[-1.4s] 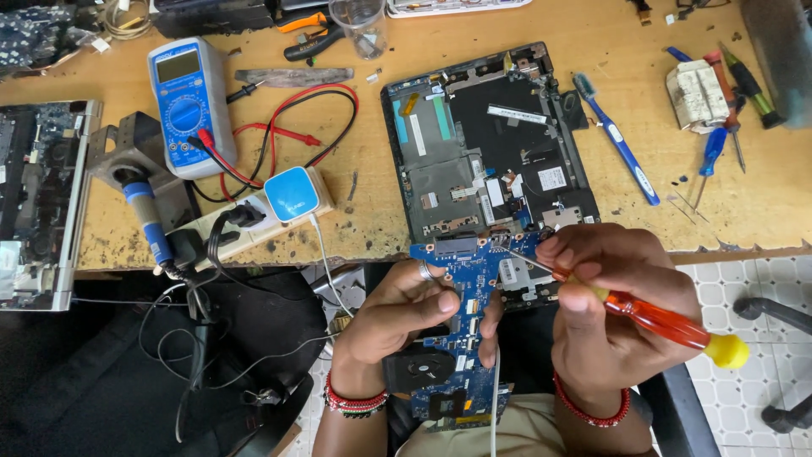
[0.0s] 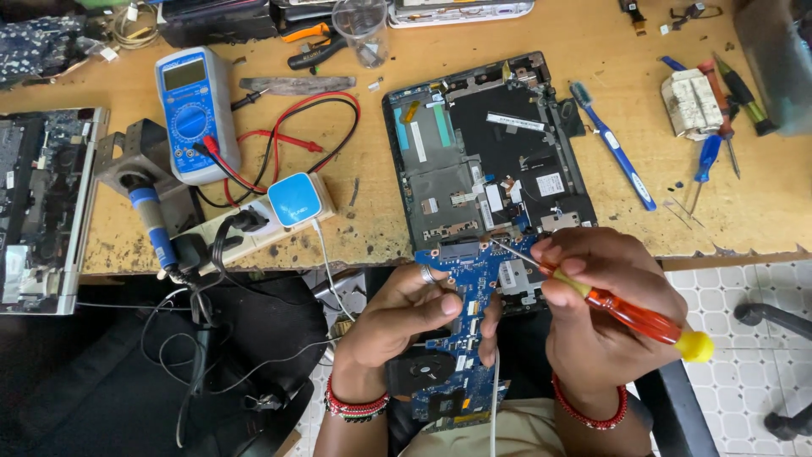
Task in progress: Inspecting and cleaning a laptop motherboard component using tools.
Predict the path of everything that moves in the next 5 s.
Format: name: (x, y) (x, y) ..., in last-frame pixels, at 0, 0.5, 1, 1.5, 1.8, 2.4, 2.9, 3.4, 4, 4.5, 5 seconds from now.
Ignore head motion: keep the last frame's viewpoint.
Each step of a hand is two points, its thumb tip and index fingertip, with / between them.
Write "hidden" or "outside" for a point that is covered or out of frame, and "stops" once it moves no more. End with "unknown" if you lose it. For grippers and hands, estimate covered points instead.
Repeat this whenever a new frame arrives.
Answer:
blue laptop motherboard: (467, 325) (463, 322) (459, 331) (452, 329) (441, 321) (425, 312) (422, 310) (425, 313) (425, 317) (421, 312) (412, 320)
red screwdriver with yellow cap: (615, 303) (639, 313) (635, 189) (670, 207) (612, 293) (580, 320) (565, 319) (581, 309) (588, 307) (580, 314) (660, 220)
blue and white toothbrush: (614, 145) (614, 145) (606, 147) (647, 129) (537, 245) (477, 261) (468, 260) (491, 234) (507, 249) (486, 266) (623, 156)
left hand: (458, 303)/(491, 283) (455, 294)/(485, 282) (454, 298)/(481, 228) (442, 298)/(469, 226) (427, 286)/(452, 227) (409, 283)/(432, 264) (401, 280)/(424, 262) (405, 285)/(433, 245) (407, 289)/(427, 223) (403, 284)/(432, 252) (396, 293)/(419, 241)
right hand: (545, 288)/(581, 260) (584, 254)/(605, 249) (613, 180)/(624, 151) (658, 168)/(651, 143) (554, 248)/(557, 216) (501, 281)/(499, 249) (492, 280)/(487, 238) (509, 256)/(518, 219) (519, 265)/(525, 230) (505, 280)/(503, 252) (635, 187)/(637, 149)

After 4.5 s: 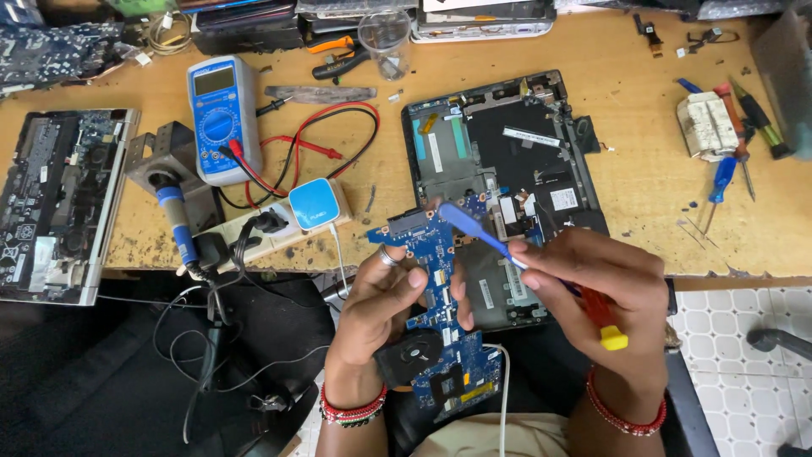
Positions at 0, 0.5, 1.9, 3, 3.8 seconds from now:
blue laptop motherboard: (439, 302) (430, 309) (395, 323) (528, 245) (445, 272)
red screwdriver with yellow cap: (596, 307) (676, 224) (479, 345) (529, 282) (490, 257)
blue and white toothbrush: (507, 254) (640, 159) stops
left hand: (423, 274)/(451, 245) (416, 281)/(439, 234) (332, 251)/(385, 197) (481, 299)/(380, 183) (434, 259)/(468, 245)
right hand: (522, 274)/(522, 245) (651, 192)/(653, 155) (420, 378)/(433, 380) (475, 242)/(489, 217) (473, 241)/(463, 225)

